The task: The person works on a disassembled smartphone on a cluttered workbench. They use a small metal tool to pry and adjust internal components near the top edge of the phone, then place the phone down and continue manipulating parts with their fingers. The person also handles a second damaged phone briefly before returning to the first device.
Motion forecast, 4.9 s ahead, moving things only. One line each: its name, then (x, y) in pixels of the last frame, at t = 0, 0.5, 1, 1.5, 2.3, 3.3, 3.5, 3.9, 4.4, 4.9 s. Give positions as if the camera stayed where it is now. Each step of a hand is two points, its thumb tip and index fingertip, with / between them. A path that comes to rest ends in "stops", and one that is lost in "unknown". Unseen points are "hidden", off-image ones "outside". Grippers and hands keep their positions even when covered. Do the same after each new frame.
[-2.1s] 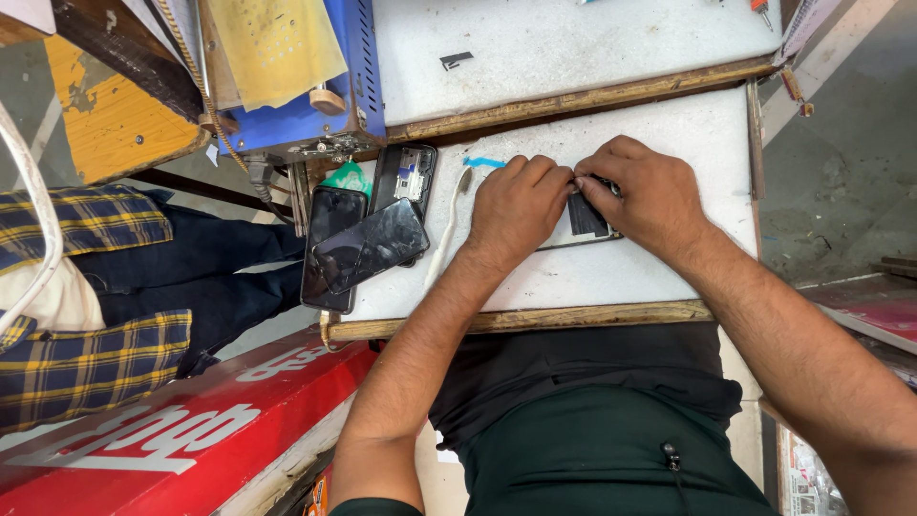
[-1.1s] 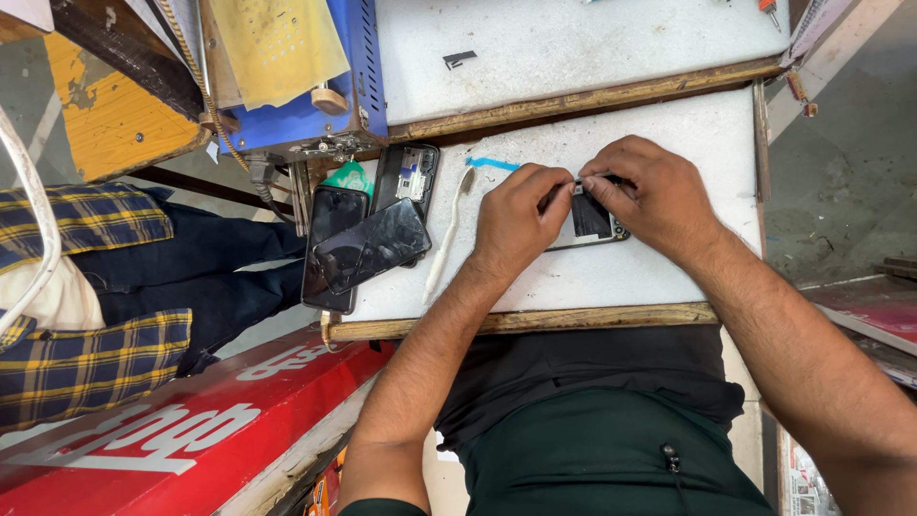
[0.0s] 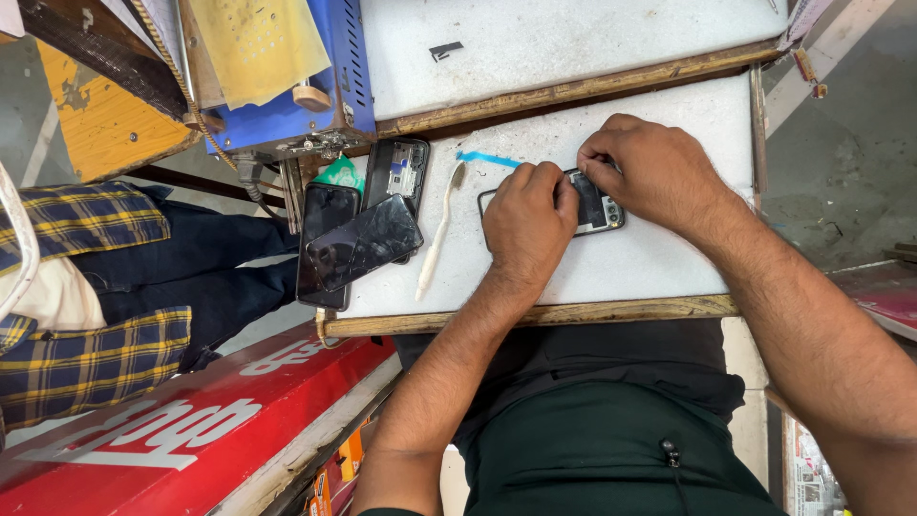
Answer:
black phone housing with pale inner panel: (553, 208) (554, 209) (553, 207) (553, 208) (553, 209) (561, 219) (566, 222) (570, 223) (572, 222) (590, 227)
left hand: (565, 181)/(557, 182) (568, 181)/(560, 183) (554, 177)/(543, 168) (561, 176)/(545, 173) (548, 178)/(547, 175) (553, 193)/(548, 185) (556, 194)/(551, 188) (573, 187)/(560, 191) (568, 190)/(558, 187) (582, 207)/(575, 195)
right hand: (588, 169)/(593, 159) (587, 173)/(594, 162) (577, 174)/(579, 160) (578, 176)/(582, 159) (588, 177)/(586, 168) (591, 214)/(580, 186) (596, 207)/(583, 186) (602, 211)/(591, 184) (594, 202)/(601, 159) (596, 202)/(613, 188)

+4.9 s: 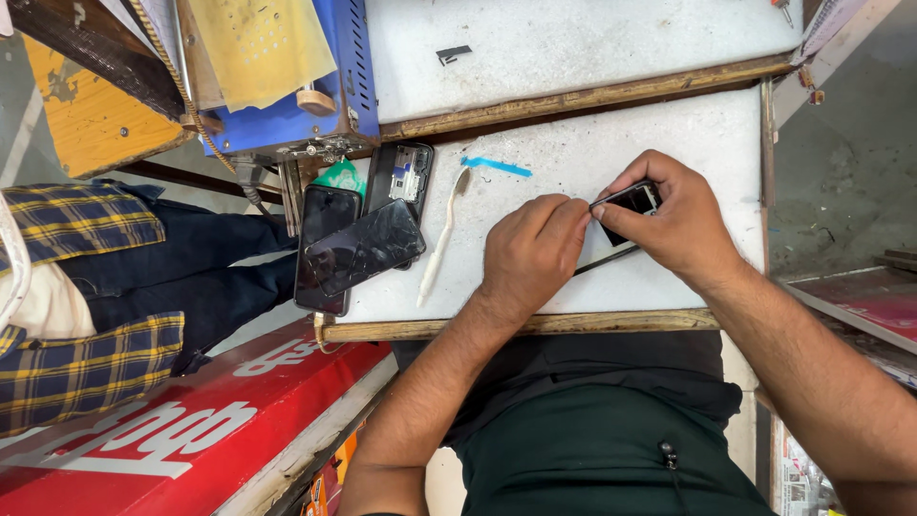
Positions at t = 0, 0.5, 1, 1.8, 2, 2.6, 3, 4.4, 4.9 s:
black phone housing with pale inner panel: (593, 236) (597, 239) (597, 241) (583, 236) (576, 239) (566, 223) (559, 225) (568, 220) (568, 220)
tiny phone component: hidden hidden hidden hidden hidden hidden hidden (566, 252) (598, 122)
left hand: (586, 217)/(579, 205) (587, 229)/(587, 218) (584, 231)/(588, 213) (585, 201)/(575, 200) (577, 208)/(573, 197) (545, 204)/(546, 190) (525, 220)/(523, 210) (557, 252)/(554, 243) (315, 154)/(322, 154)
right hand: (599, 211)/(617, 197) (608, 227)/(615, 215) (609, 225)/(618, 214) (602, 201)/(596, 191) (599, 200)/(590, 192) (604, 202)/(592, 185) (595, 202)/(591, 182) (574, 245)/(569, 247) (608, 128)/(602, 134)

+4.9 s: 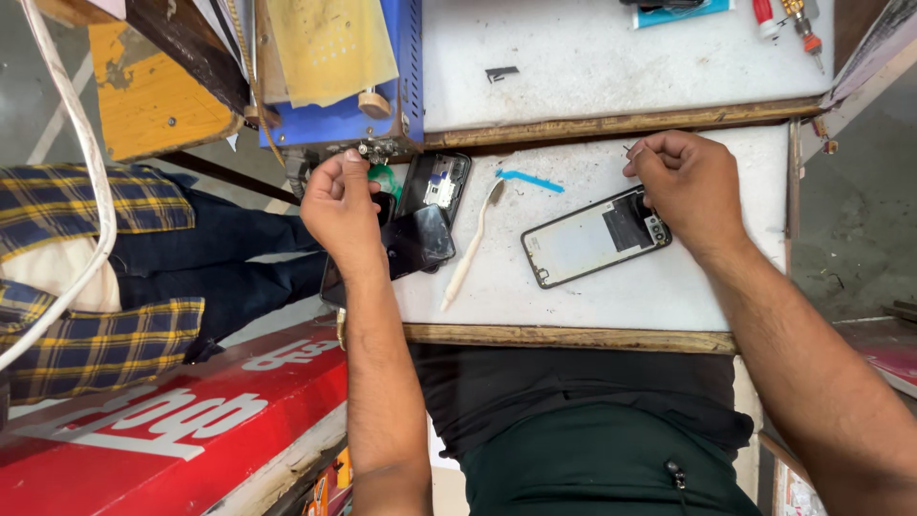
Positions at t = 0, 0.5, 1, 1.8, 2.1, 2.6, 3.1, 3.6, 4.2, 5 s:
small silver razor blade: hidden hidden hidden (356, 158) (350, 151) (355, 147) hidden hidden (609, 134) (632, 119)
tiny phone component: (626, 148) (635, 135) (638, 134) (639, 133) (638, 135) (630, 136) (629, 135) (640, 132) (632, 134) (630, 132)
left hand: (353, 154)/(359, 155) (356, 154)/(357, 156) (359, 155)/(360, 157) (356, 164)/(347, 165) (357, 157)/(343, 151) (359, 152)/(356, 144) (443, 203)/(443, 196) (470, 278)/(476, 258) (595, 144)/(600, 123) (616, 137)/(622, 114)
right hand: (636, 153)/(629, 160) (645, 141)/(634, 148) (644, 137)/(636, 146) (645, 138)/(640, 145) (642, 139)/(638, 145) (636, 139)/(630, 150) (633, 136)/(628, 149) (647, 137)/(639, 149) (638, 134)/(632, 149) (633, 141)/(626, 149)

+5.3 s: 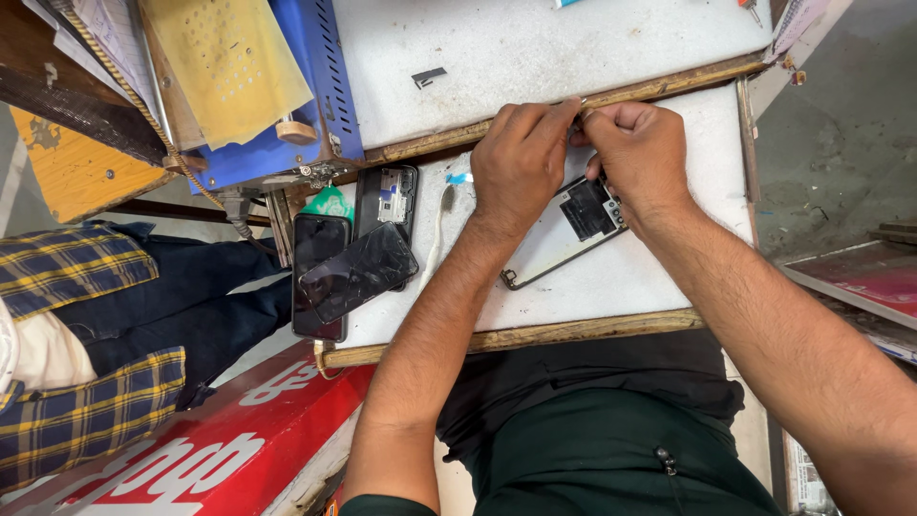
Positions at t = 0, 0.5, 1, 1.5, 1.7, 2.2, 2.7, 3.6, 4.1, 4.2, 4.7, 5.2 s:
small silver razor blade: (580, 105) (580, 102) (574, 99) (569, 96) (566, 95) (482, 105) stops
tiny phone component: (583, 112) (584, 111) (583, 114) (582, 116) (582, 117) (581, 134) (575, 164) (551, 200) hidden hidden hidden hidden
left hand: (565, 123)/(572, 99) (563, 121)/(572, 98) (573, 122)/(577, 98) (579, 130)/(575, 109) (555, 106)/(561, 81) (484, 109)/(475, 83) (569, 165)/(565, 155) (548, 211)/(540, 202) (558, 202)/(551, 195) (558, 199)/(551, 191) (558, 201)/(549, 193) (542, 201)/(536, 187)
right hand: (586, 123)/(581, 132) (585, 121)/(580, 133) (589, 119)/(582, 131) (590, 123)/(582, 135) (589, 121)/(582, 130) (590, 136)/(584, 144) (584, 160)/(580, 159) (561, 206)/(560, 199) (583, 192)/(573, 172) (580, 190)/(572, 169) (577, 192)/(573, 174) (571, 193)/(572, 178)

